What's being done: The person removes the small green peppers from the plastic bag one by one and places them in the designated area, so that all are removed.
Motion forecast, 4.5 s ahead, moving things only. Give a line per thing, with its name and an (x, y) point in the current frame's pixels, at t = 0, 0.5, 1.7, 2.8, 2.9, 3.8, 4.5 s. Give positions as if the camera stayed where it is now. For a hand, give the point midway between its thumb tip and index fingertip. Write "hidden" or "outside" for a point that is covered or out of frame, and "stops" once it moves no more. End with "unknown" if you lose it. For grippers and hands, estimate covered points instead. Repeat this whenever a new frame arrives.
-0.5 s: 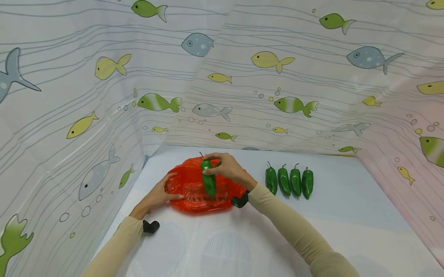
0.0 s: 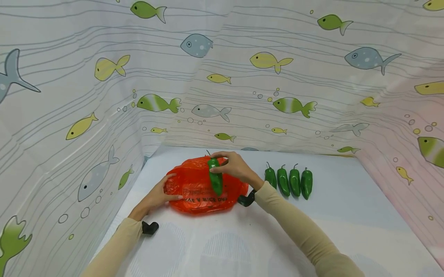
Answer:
small green pepper: (216, 177) (224, 175) (256, 175) (287, 178) (289, 178) (312, 181) (318, 186)
right hand: (206, 165) (217, 163) (250, 162) (282, 164) (284, 165) (309, 167) (315, 172)

